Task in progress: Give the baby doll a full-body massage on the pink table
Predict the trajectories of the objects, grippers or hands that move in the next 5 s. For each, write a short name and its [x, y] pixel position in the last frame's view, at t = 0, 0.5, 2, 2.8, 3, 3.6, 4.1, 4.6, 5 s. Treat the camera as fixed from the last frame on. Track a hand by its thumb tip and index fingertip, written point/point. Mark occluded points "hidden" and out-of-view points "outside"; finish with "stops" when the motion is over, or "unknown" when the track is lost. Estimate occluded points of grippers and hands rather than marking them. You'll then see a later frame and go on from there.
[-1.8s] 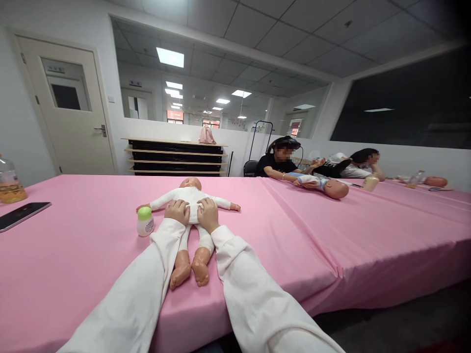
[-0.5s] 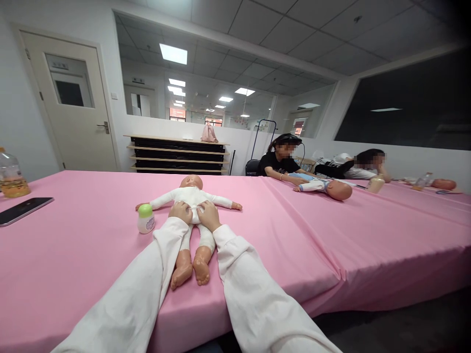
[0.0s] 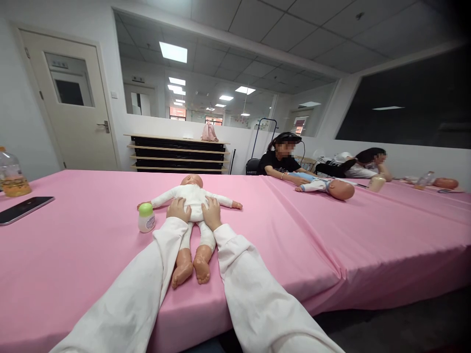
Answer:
left hand: [188, 206]/[185, 199] [187, 204]/[186, 200] [185, 206]/[187, 202] [190, 196]/[191, 197] [192, 193]/[193, 193] [190, 193]/[190, 192] [191, 195]/[191, 197] [191, 200]/[190, 199] [185, 204]/[186, 199]
right hand: [204, 203]/[204, 198] [205, 201]/[202, 200] [203, 206]/[200, 202] [194, 196]/[196, 197] [195, 192]/[196, 195] [198, 191]/[197, 193] [194, 195]/[194, 197] [196, 200]/[196, 199] [200, 202]/[199, 198]

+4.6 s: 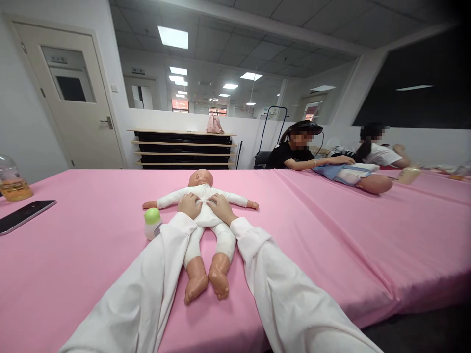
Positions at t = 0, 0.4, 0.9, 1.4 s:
left hand: [201, 201]/[200, 200] [195, 206]/[196, 201] [196, 208]/[198, 207] [196, 210]/[196, 208]
right hand: [207, 201]/[207, 201] [212, 205]/[211, 200] [216, 205]/[211, 206] [211, 209]/[211, 209]

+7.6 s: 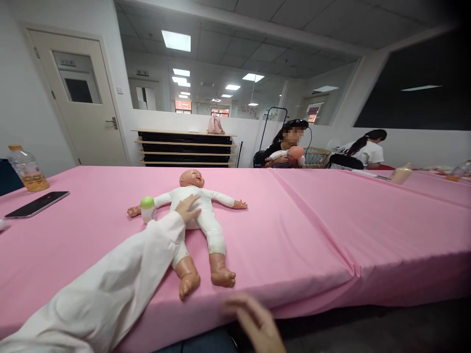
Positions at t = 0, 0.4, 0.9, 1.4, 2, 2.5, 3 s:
left hand: [200, 203]/[200, 197] [180, 208]/[179, 201] [177, 209]/[176, 205] [174, 209]/[175, 205] stops
right hand: [247, 288]/[234, 285] [202, 206]/[202, 199] [210, 207]/[206, 207] [209, 209]/[206, 206] stops

